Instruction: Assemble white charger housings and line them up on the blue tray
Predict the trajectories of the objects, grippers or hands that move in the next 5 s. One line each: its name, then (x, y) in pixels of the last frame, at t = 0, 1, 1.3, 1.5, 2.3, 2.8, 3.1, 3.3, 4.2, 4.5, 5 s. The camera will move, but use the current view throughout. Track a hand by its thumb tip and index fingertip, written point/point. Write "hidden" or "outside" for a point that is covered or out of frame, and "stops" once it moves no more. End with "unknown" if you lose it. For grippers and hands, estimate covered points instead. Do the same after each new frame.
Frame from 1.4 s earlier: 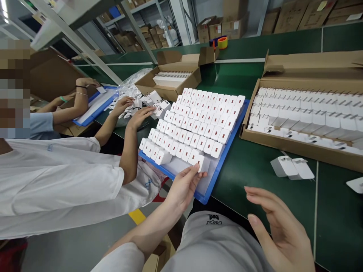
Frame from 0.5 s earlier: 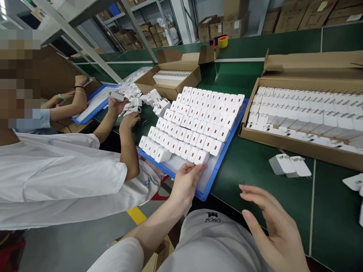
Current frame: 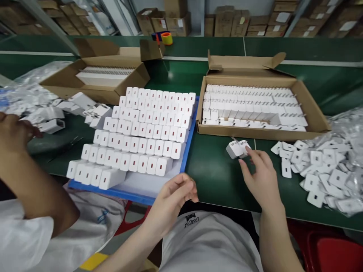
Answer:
white charger housing: (234, 150) (232, 172) (231, 172) (226, 174) (227, 182) (226, 180) (227, 185) (226, 184) (224, 194) (224, 188) (224, 178)
left hand: (194, 182)/(191, 191) (221, 173)/(223, 155) (223, 173)/(223, 155) (219, 167)/(225, 158) (220, 173)/(231, 165) (219, 173)/(233, 167) (222, 175)/(234, 169) (222, 176)/(234, 170) (233, 202)/(232, 194) (232, 191)/(235, 187) (223, 166)/(233, 173)
right hand: (242, 162)/(243, 149) (233, 165)/(230, 165) (233, 166)/(229, 165) (230, 171)/(231, 160) (227, 185)/(225, 173) (230, 186)/(225, 176) (227, 190)/(222, 180) (228, 190)/(221, 181) (232, 195)/(234, 183) (229, 190)/(233, 174) (283, 164)/(289, 163)

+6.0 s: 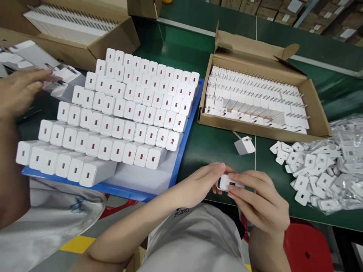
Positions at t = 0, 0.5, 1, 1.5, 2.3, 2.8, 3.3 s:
white charger housing: (229, 184) (229, 183) (226, 184) (232, 180) (229, 176) (237, 182) (171, 182)
white USB cover plate: (227, 182) (226, 182) (225, 183) (232, 183) (228, 178) (237, 190) (170, 183)
left hand: (227, 162)/(240, 176) (228, 163)/(239, 176) (229, 165)/(241, 177) (230, 171)/(240, 173) (225, 168)/(234, 169) (231, 190)/(242, 167) (169, 188)/(166, 183)
right hand: (233, 192)/(230, 190) (232, 190)/(229, 191) (231, 191)/(228, 188) (238, 182)/(236, 166) (234, 181)/(234, 170) (241, 192)/(247, 178) (194, 209)/(189, 184)

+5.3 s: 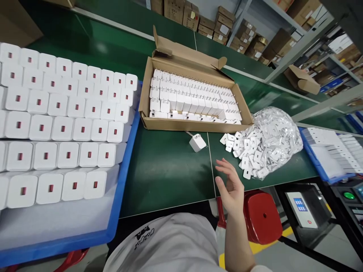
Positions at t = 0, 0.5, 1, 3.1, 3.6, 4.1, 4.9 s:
white charger housing: (197, 143) (197, 143) (195, 158) (196, 180) (197, 179) (203, 177) (179, 182)
right hand: (218, 177)/(216, 169) (216, 170)/(213, 161) (204, 164)/(199, 154) (197, 184)/(200, 172) (197, 184)/(201, 171) (201, 183)/(207, 170) (249, 145)/(250, 143)

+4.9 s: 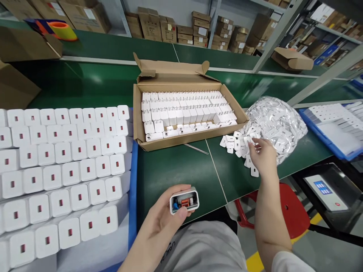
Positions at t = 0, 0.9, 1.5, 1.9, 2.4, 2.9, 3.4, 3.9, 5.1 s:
white charger housing: (184, 201) (180, 201) (181, 203) (181, 204) (180, 203) (177, 205) (175, 207) (180, 213) outside
white USB cover plate: (250, 142) (225, 162) (192, 187) (182, 203) (180, 204) (177, 206) (176, 217) (181, 224) outside
left hand: (188, 200)/(189, 190) (187, 209)/(188, 189) (172, 198)/(187, 188) (171, 198)/(187, 190) (176, 200)/(187, 190) (171, 205)/(184, 190) (170, 219)/(183, 193) (175, 228)/(187, 197) outside

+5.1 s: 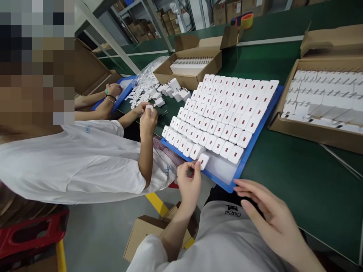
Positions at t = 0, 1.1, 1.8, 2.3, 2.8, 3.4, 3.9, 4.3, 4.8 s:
white charger housing: (202, 161) (202, 153) stops
white charger housing: hidden hidden hidden hidden (303, 169) (303, 170) (300, 177) (323, 218) outside
white USB cover plate: (202, 162) (202, 154) stops
left hand: (198, 163)/(198, 171) (252, 200)/(258, 206) (304, 215)/(295, 224) (214, 179)/(225, 180) unknown
right hand: (242, 201)/(236, 183) (334, 212)/(313, 180) outside outside (308, 170)/(329, 133) (303, 183)/(301, 173) (304, 183)/(300, 172) (337, 212)/(305, 192) outside

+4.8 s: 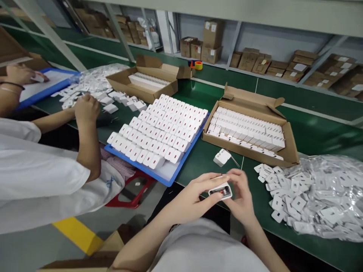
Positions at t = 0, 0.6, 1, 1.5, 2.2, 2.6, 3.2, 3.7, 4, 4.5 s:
white charger housing: (220, 191) (166, 224) (133, 219) (173, 195) (200, 183) (193, 183) (198, 178) (195, 178) stops
white USB cover plate: hidden hidden hidden hidden hidden (266, 177) (215, 178) (197, 178) stops
left hand: (222, 196)/(231, 179) (155, 212)/(185, 212) (124, 205)/(152, 214) (175, 194)/(186, 191) (202, 174)/(209, 181) (191, 170)/(203, 178) (195, 165)/(206, 175) (191, 165)/(205, 174) (194, 171)/(205, 176) (188, 166)/(205, 174)
right hand: (221, 193)/(225, 177) (183, 225)/(167, 223) (152, 225)/(128, 218) (174, 202)/(175, 190) (266, 181)/(263, 174) (269, 180)/(267, 176) (217, 186)/(220, 172) (204, 185)/(199, 172) (200, 189)/(197, 175) (205, 186)/(198, 180)

